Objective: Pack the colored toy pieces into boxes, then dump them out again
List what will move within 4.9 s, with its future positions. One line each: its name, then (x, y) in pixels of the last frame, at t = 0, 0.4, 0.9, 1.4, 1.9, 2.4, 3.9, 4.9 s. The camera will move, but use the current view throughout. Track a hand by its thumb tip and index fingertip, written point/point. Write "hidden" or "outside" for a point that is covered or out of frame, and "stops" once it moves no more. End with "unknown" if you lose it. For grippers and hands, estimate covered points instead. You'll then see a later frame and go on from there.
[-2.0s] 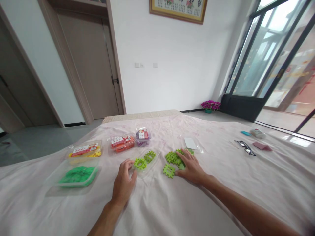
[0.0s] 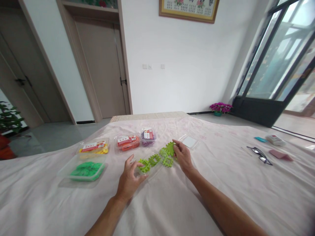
lime green toy gear: (170, 149) (153, 157) (153, 157) (153, 157) hidden hidden hidden hidden
lime green square toy piece: (168, 161) (168, 161) (168, 160) (167, 156) (157, 157) (156, 159) hidden hidden
left hand: (145, 173)/(142, 167) (145, 174)/(143, 167) (142, 170)/(140, 165) (143, 172)/(141, 166) (146, 175)/(143, 159) (150, 179)/(151, 168) (146, 175)/(145, 172) (146, 175)/(146, 172)
right hand: (175, 145)/(172, 141) (172, 151)/(167, 147) (165, 165)/(166, 157) (172, 151)/(171, 152) (163, 150)/(160, 145) (171, 151)/(165, 146) (164, 157)/(164, 153) (170, 151)/(168, 146)

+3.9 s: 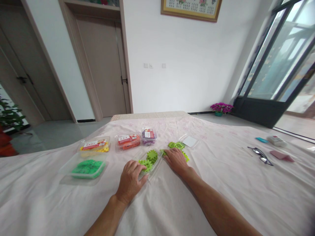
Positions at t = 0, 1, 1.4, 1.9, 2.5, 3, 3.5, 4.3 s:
lime green toothed toy piece: (164, 153) (167, 150) (168, 148) (162, 148) (153, 155) stops
right hand: (165, 156)/(164, 152) (171, 150)/(169, 145) (172, 150)/(169, 145) (166, 149)/(162, 144) (161, 157)/(155, 152) (159, 157)/(156, 155) (158, 159)/(155, 157) (157, 157)/(157, 159)

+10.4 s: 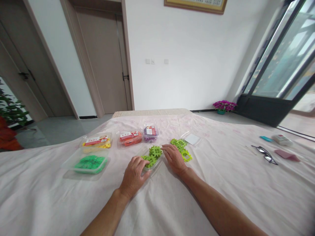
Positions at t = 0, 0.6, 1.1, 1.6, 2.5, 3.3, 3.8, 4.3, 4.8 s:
lime green toothed toy piece: (179, 146) (175, 145) (171, 148) (170, 146) (157, 151) stops
lime green hollow toy frame: (187, 156) (187, 156) (187, 156) (187, 156) (187, 156) (176, 153) stops
left hand: (149, 170)/(150, 165) (149, 170)/(150, 164) (149, 170)/(150, 164) (147, 170)/(146, 154) (148, 170)/(150, 155) (148, 170)/(150, 158) (148, 170)/(149, 160) stops
right hand: (165, 151)/(160, 150) (175, 149)/(175, 143) (173, 151)/(171, 144) (175, 147)/(172, 143) (165, 150)/(160, 146) (178, 148)/(173, 146) stops

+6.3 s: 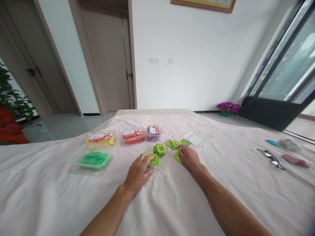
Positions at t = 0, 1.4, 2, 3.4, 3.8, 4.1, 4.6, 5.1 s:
lime green hollow toy frame: (178, 157) (173, 160) (173, 161) (179, 155) (172, 152) stops
right hand: (181, 150)/(178, 148) (173, 152)/(173, 156) (172, 154)/(171, 157) (178, 144)/(178, 143) (173, 147)/(174, 146) stops

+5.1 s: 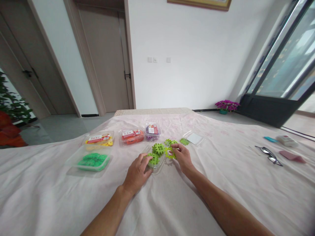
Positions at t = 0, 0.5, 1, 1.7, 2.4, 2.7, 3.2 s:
lime green hollow toy frame: (170, 153) (170, 154) (170, 155) (169, 156) (168, 155) (167, 155) (160, 151)
left hand: (149, 169)/(153, 159) (149, 169)/(153, 159) (149, 169)/(153, 159) (149, 169)/(153, 159) (149, 168)/(153, 157) (150, 168)/(153, 155) (150, 168)/(153, 152)
right hand: (172, 148)/(172, 146) (171, 149)/(170, 148) (170, 151)/(168, 149) (170, 149)/(168, 148) (168, 149)/(168, 148) (167, 150)/(168, 148) (165, 151)/(164, 147)

